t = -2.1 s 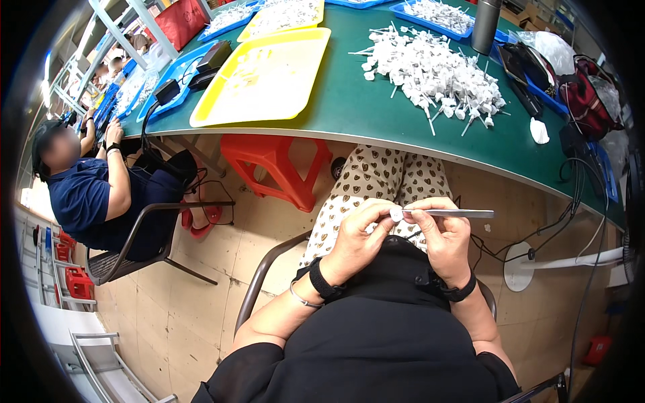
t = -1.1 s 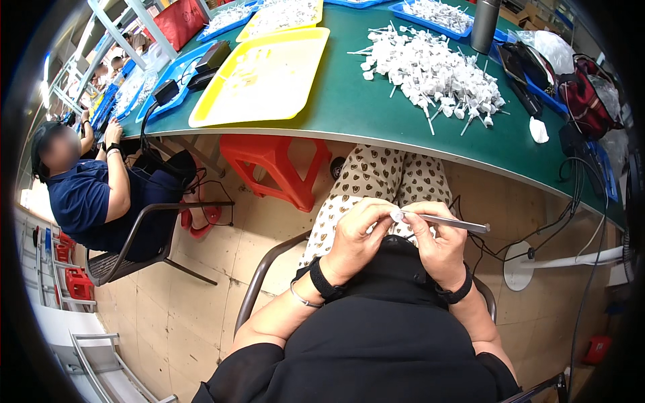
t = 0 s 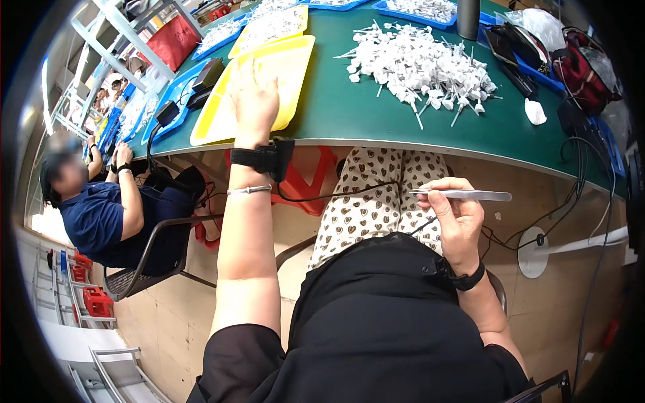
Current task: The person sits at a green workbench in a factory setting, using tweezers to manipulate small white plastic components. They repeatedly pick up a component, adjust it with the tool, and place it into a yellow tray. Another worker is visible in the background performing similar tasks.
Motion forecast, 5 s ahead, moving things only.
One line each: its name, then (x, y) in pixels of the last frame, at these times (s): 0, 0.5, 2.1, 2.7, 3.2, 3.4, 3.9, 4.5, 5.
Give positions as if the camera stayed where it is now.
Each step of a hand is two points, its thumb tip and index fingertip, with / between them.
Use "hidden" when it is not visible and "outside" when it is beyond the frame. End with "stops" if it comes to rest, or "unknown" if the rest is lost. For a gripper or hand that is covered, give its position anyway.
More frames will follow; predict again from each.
metal tweezers: (462, 194) (472, 192) (450, 206) stops
left hand: (284, 71)/(266, 57) (416, 106)/(399, 108) (399, 219)/(402, 208) stops
right hand: (431, 192)/(432, 185) (439, 189)/(441, 180) (413, 204)/(412, 202) (415, 204)/(413, 203) (412, 208)/(412, 206) stops

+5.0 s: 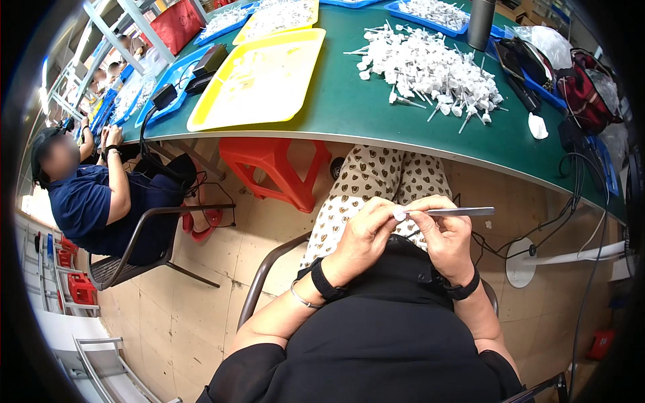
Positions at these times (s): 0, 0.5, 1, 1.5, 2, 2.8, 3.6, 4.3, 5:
right hand: (412, 212)/(412, 209) (413, 209)/(412, 206) (412, 210)/(412, 209) (411, 211)/(411, 209) (411, 215)/(412, 212) (409, 216)/(411, 209) (411, 211)/(410, 207) (408, 214)/(410, 210) (419, 207)/(419, 198)

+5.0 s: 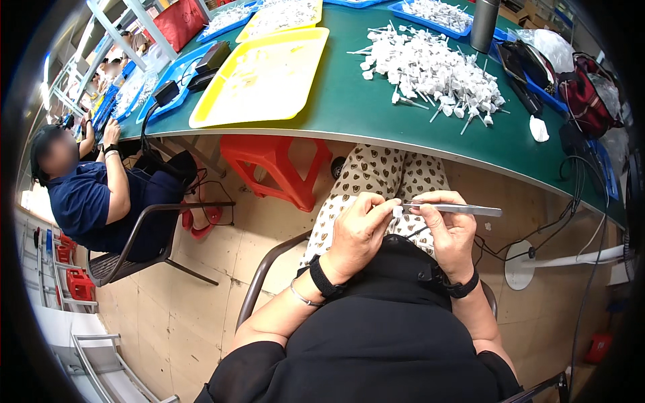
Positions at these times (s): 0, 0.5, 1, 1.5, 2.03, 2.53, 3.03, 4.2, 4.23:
metal tweezers: (453, 208) (471, 202) (474, 203) (475, 201) (451, 210) (448, 212) (448, 212) (453, 207) (454, 210)
small white plastic component: (397, 211) (315, 106) hidden hidden hidden hidden hidden hidden hidden
small white plastic component: (397, 98) (397, 98) (406, 98) (402, 166) (396, 206) (398, 212) stops
left hand: (391, 215)/(398, 201) (315, 119)/(312, 107) (391, 106)/(401, 103) (405, 180)/(407, 155) (402, 217)/(400, 201) (400, 218)/(397, 208) (399, 217)/(398, 208) (402, 222)/(402, 210) (402, 222)/(402, 210)
right hand: (420, 207)/(420, 198) (442, 200)/(442, 189) (444, 198)/(444, 190) (452, 196)/(448, 188) (416, 209)/(416, 199) (411, 209)/(412, 205) (412, 209)/(411, 206) (418, 209)/(416, 205) (419, 209)/(418, 204)

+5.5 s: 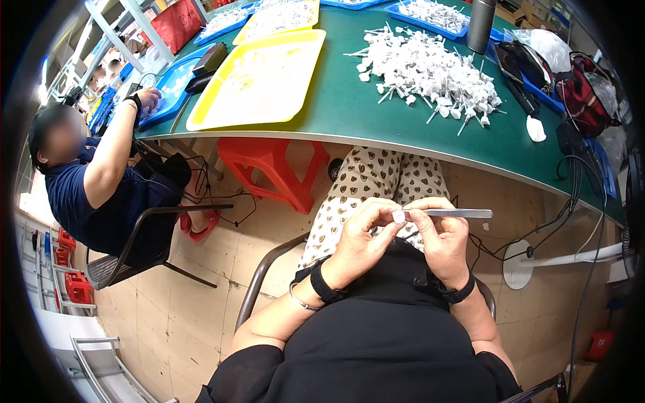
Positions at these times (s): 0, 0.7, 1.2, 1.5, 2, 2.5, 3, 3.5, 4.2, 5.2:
metal tweezers: (447, 213) (450, 214) (442, 224) (451, 202) (448, 218) (447, 216) (446, 218) (436, 226) (452, 204) (433, 221)
right hand: (412, 210)/(411, 209) (414, 211)/(411, 211) (409, 214)/(409, 210) (416, 209)/(415, 208) (410, 216)/(410, 210) (409, 215)/(409, 211) (408, 216)/(410, 212) (405, 221)/(406, 217) (425, 204)/(423, 195) (399, 217)/(401, 208)

